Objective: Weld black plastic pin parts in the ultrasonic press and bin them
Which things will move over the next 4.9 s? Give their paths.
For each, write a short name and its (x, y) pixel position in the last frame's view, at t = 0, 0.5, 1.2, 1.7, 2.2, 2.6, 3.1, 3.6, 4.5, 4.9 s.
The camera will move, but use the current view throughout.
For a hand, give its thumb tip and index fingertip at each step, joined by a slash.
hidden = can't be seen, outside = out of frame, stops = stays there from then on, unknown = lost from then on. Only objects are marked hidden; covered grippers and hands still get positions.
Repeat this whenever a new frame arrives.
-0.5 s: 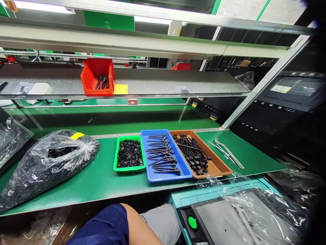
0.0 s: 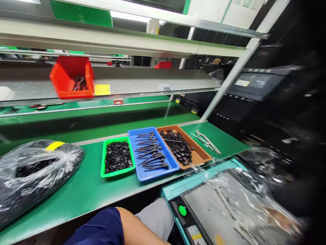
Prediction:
black plastic pin: hidden hidden outside outside outside (306, 234) (297, 230) (281, 229) stops
clear plastic film sheet: (250, 201) (250, 201) (250, 201) (260, 211) (252, 209) (241, 193) (237, 194) (233, 196) (237, 199) (237, 199)

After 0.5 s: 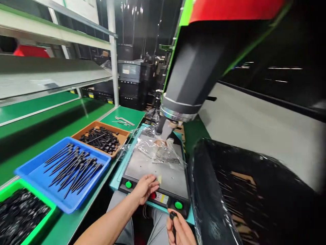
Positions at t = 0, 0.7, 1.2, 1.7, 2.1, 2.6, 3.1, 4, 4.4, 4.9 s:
black plastic pin: hidden (173, 225) (164, 214) (165, 156) (164, 144) (162, 145) (160, 149) stops
clear plastic film sheet: (155, 148) (155, 148) (152, 148) (149, 151) (145, 146) (145, 147) (146, 149) (148, 148) stops
left hand: (155, 175)/(153, 174) (147, 157)/(147, 155) (150, 160)/(150, 159) (145, 154)/(145, 155) (143, 152)/(143, 152) (144, 154)/(145, 152) (141, 156)/(142, 156) (123, 178)/(120, 176) (129, 183)/(122, 177) (129, 182)/(123, 177)

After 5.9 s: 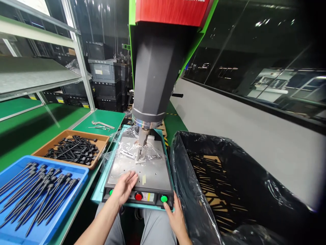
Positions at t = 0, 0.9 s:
left hand: (132, 172)/(131, 171) (128, 160)/(128, 159)
right hand: (167, 202)/(173, 191) (144, 162)/(144, 153)

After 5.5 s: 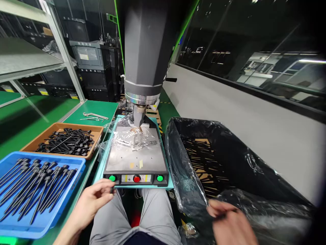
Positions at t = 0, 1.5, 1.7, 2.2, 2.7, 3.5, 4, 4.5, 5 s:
black plastic pin: (219, 217) (141, 191) (141, 190) (149, 192) (160, 199) (142, 141) (138, 132) (136, 136) (136, 138)
left hand: (114, 194)/(114, 186) (133, 188)/(135, 177) (137, 189)/(138, 176) (151, 196)/(151, 185) (127, 150)/(128, 149) (124, 146)/(125, 145) (124, 142)/(124, 142) (124, 144)/(123, 143) (120, 146)/(119, 144)
right hand: (223, 206)/(214, 200) (150, 198)/(149, 198) (148, 201)/(147, 201) (152, 184)/(147, 179) (160, 182)/(154, 177) (140, 140)/(140, 136) (136, 130)/(137, 128) (139, 136)/(141, 127) (140, 136)/(141, 129)

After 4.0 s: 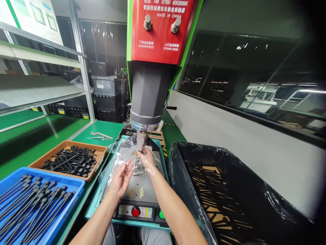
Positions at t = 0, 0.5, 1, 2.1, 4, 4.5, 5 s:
black plastic pin: (140, 154) (138, 159) (138, 160) stops
clear plastic film sheet: (126, 161) (124, 161) (123, 158) (140, 146) (140, 150) (130, 150) (140, 155)
left hand: (126, 165)/(126, 164) (125, 167)/(125, 166) (121, 169)/(120, 166) (121, 151)/(121, 151) (121, 148)/(123, 146) (121, 155)/(124, 161) (127, 158)/(124, 160)
right hand: (138, 152)/(139, 150) (141, 159)/(143, 150) (142, 159)/(143, 151) (167, 140)/(170, 138) unknown

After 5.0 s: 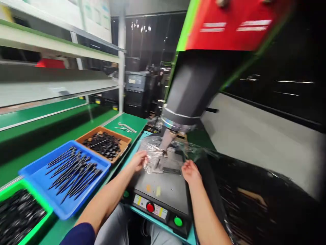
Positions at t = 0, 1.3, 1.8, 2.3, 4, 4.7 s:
left hand: (151, 153)/(148, 154) (147, 155)/(144, 158) (145, 156)/(144, 158) (128, 186)/(124, 176) (151, 171)/(152, 172) (151, 167)/(151, 164)
right hand: (193, 158)/(192, 160) (182, 167)/(185, 169) (188, 171)/(185, 174) (183, 223)/(193, 215) (188, 225)/(191, 219) (163, 167)/(166, 158)

